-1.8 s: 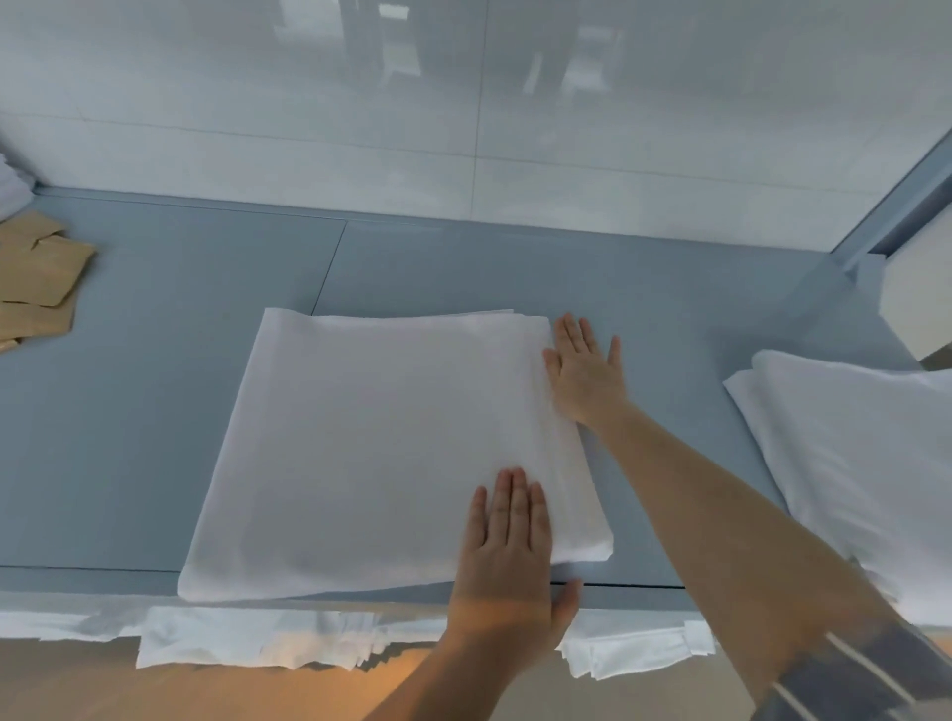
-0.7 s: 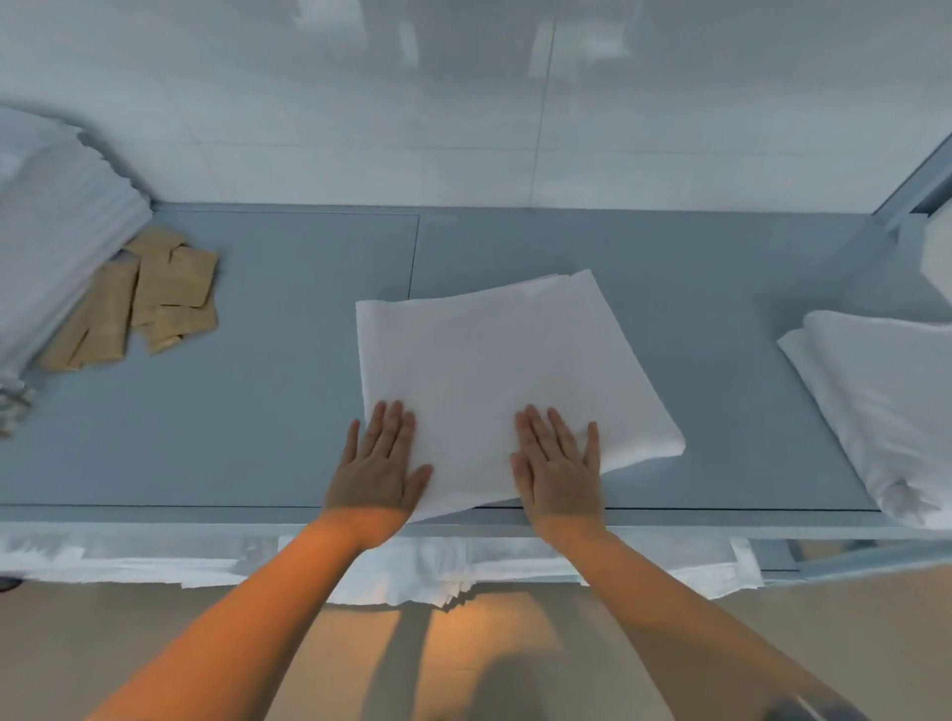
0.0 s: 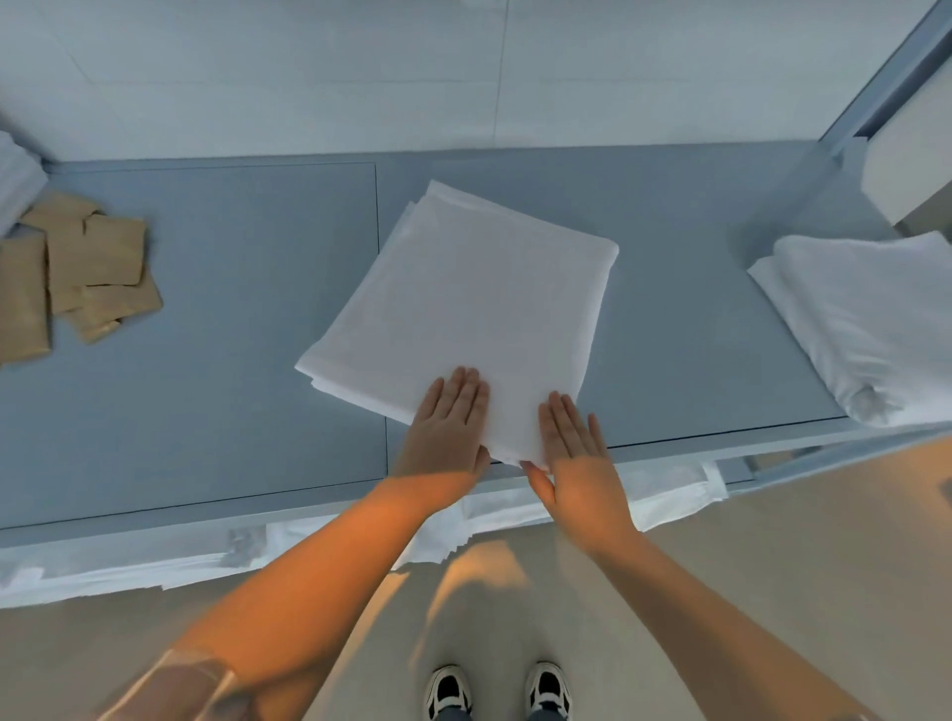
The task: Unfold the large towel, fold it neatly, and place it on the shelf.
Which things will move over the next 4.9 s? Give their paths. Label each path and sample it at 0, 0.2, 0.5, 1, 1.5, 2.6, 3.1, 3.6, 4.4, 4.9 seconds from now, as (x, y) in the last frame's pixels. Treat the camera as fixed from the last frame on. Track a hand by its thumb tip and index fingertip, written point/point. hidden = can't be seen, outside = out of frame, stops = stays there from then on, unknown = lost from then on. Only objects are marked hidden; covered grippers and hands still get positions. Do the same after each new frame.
large flat folded white towel: (476, 312) (472, 309) (466, 310) (466, 314) (471, 312) (464, 316) (497, 320) (505, 316) (517, 305) (525, 306)
left hand: (480, 440)/(480, 379) (474, 458)/(465, 400) (480, 429)/(475, 372) (505, 454)/(495, 388) (413, 422)/(406, 366) (509, 403)/(443, 383) (418, 376)/(423, 334) (450, 352)/(441, 318) (504, 426)/(491, 375) (469, 433)/(481, 372)
right hand: (526, 471)/(547, 415) (539, 481)/(551, 423) (560, 448)/(553, 408) (517, 477)/(514, 417) (508, 469)/(510, 412) (521, 351)/(514, 310) (521, 391)/(491, 362) (473, 385)/(458, 353) (540, 424)/(514, 386) (564, 394)/(526, 376)

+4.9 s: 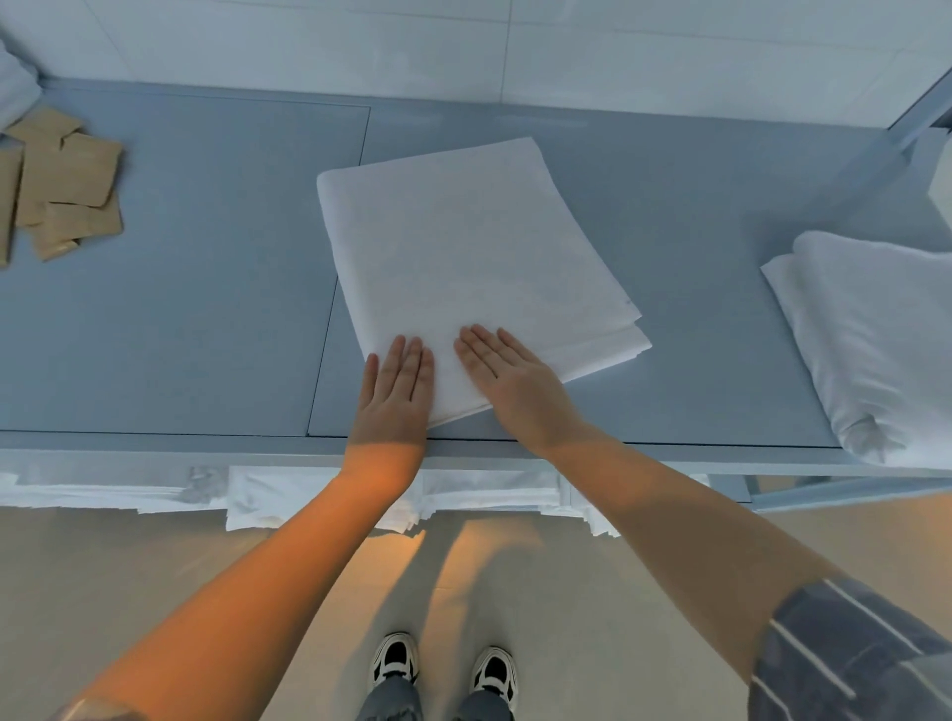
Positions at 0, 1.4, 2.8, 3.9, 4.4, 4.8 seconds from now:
large flat folded white towel: (469, 271) (481, 267) (487, 289) (485, 308) stops
left hand: (397, 403)/(419, 339) (465, 409)/(465, 351) (392, 337)/(384, 297) (485, 400)/(466, 355) (844, 467)/(789, 409) outside/(945, 418)
right hand: (507, 375)/(474, 351) (604, 317)/(586, 274) (503, 364)/(516, 324) (651, 450)/(681, 418) outside outside

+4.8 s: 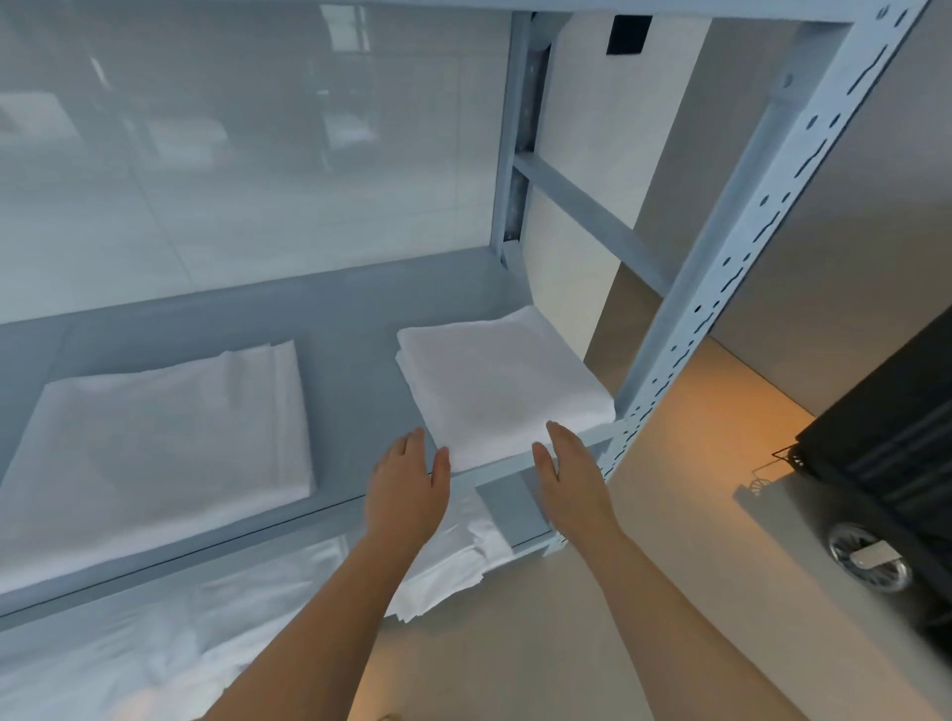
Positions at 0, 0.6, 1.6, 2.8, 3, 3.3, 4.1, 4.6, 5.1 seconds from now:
thick folded white towel: (503, 384) (503, 384) (485, 412) (497, 453) (500, 451) (486, 430) (202, 430) (149, 421) (171, 436)
left hand: (440, 448)/(418, 429) (469, 376)/(450, 366) (449, 417)/(432, 400) (446, 451)/(431, 421) (449, 451)/(435, 424) (437, 440)/(424, 411) (73, 435)/(72, 398) (18, 422)/(24, 394) (65, 430)/(63, 405)
right hand: (537, 444)/(549, 419) (553, 367)/(561, 353) (535, 380)/(529, 359) (554, 417)/(556, 389) (561, 414)/(557, 385) (551, 390)/(544, 360) (271, 395)/(284, 359) (207, 383)/(219, 354) (216, 400)/(227, 369)

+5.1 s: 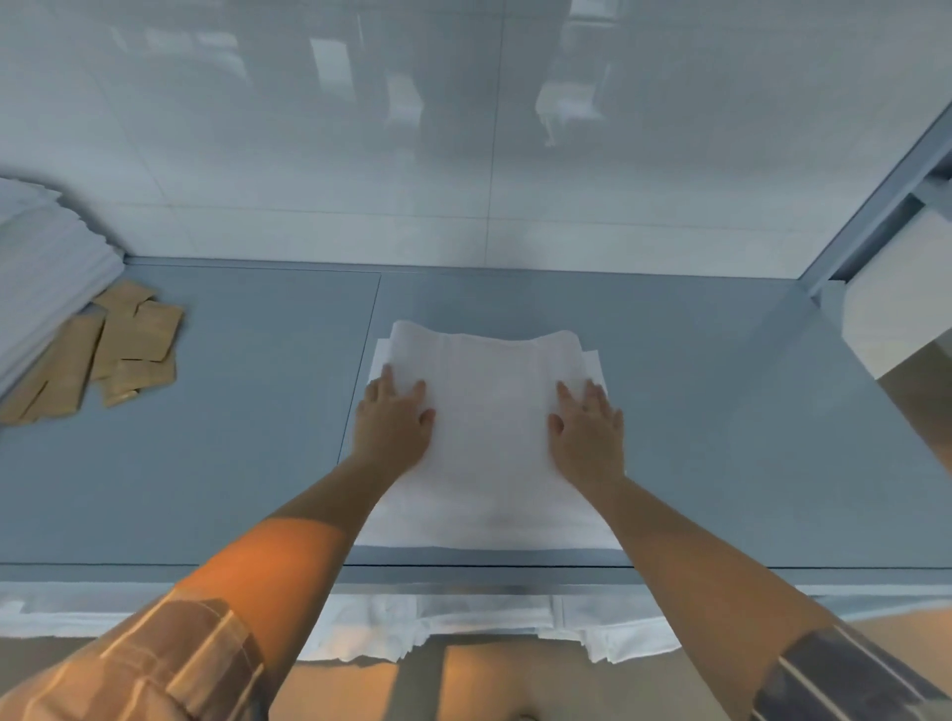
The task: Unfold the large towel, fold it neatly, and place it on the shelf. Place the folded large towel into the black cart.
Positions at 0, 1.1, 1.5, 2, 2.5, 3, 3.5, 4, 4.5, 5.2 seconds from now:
large flat folded white towel: (483, 535) (479, 536) (489, 583) (489, 627) (492, 628) (496, 638) (507, 643) outside outside outside
thick folded white towel: (488, 428) (481, 431) (486, 465) (493, 488) (495, 487) (500, 499) (531, 495) (814, 640) outside outside
left hand: (425, 403)/(419, 375) (438, 373)/(419, 343) (433, 414)/(408, 377) (417, 451)/(374, 414) (419, 461)/(373, 445) (436, 476)/(381, 437) (459, 468)/(411, 402) (734, 563)/(682, 450) outside outside
right hand: (559, 413)/(566, 379) (539, 372)/(550, 348) (550, 415)/(565, 385) (566, 457)/(594, 419) (562, 462)/(634, 454) (567, 484)/(616, 494) (610, 483)/(661, 497) outside outside unknown

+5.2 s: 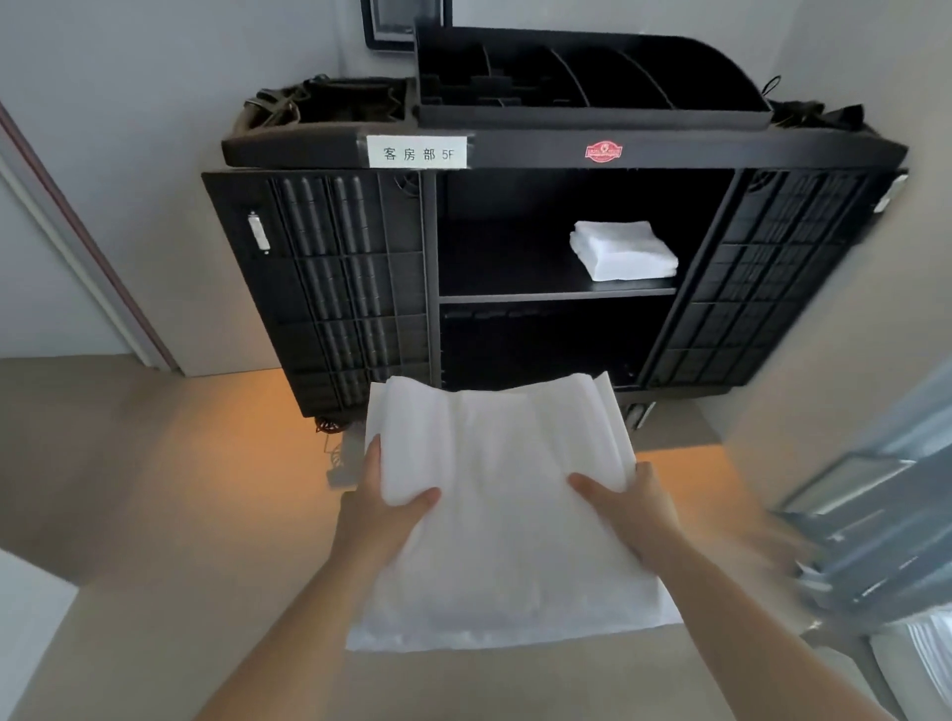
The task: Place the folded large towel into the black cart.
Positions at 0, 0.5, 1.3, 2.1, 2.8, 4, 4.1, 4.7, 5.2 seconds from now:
large flat folded white towel: (506, 635) (544, 442) (627, 360) (591, 367) (586, 379) (582, 366) stops
thick folded white towel: (500, 502) (546, 362) (617, 313) (586, 336) (582, 351) (581, 339) stops
left hand: (437, 481)/(378, 432) (498, 369)/(454, 338) (578, 334)/(545, 315) (556, 338)/(536, 322) (571, 357)/(560, 349) (572, 363)/(564, 348) (574, 356)/(565, 346) (574, 358)/(558, 352) (569, 362)/(553, 347)
right hand: (570, 473)/(618, 478) (595, 370)/(631, 383) (638, 335)/(659, 342) (606, 331)/(621, 334) (580, 359)/(580, 346) (583, 371)/(580, 352) (573, 363)/(570, 350) (566, 349)/(559, 343) (585, 360)/(590, 350)

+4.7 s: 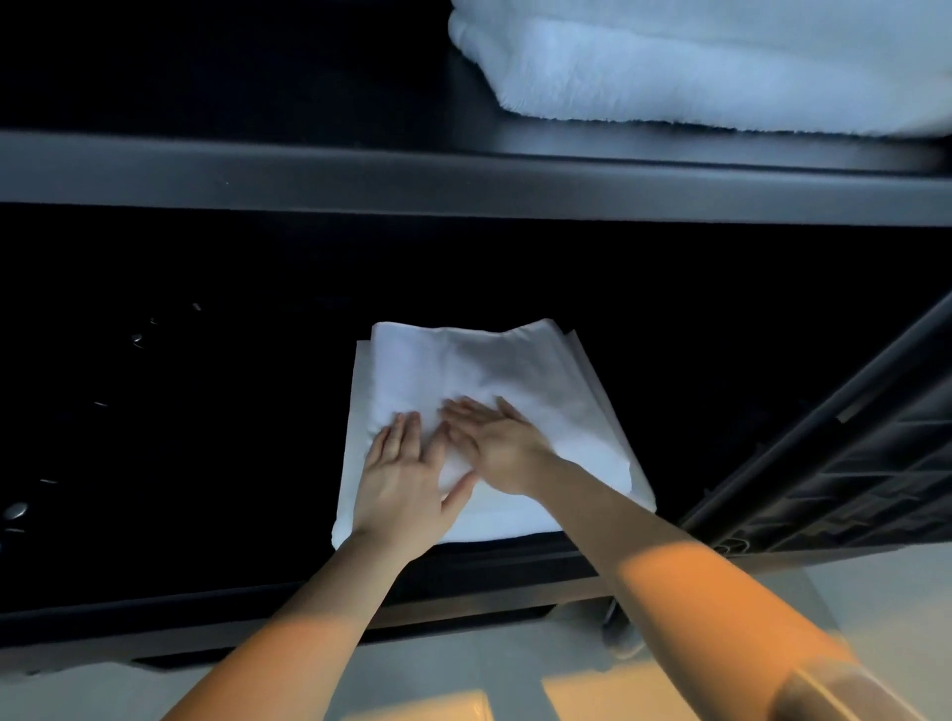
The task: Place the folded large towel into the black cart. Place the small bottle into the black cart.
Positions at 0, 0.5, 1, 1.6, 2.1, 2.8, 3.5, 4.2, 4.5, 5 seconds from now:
left hand: (472, 469)/(435, 433) (456, 481)/(411, 421) (433, 483)/(395, 434) unknown
right hand: (456, 427)/(443, 399) (510, 474)/(532, 428) (560, 455)/(572, 426) unknown

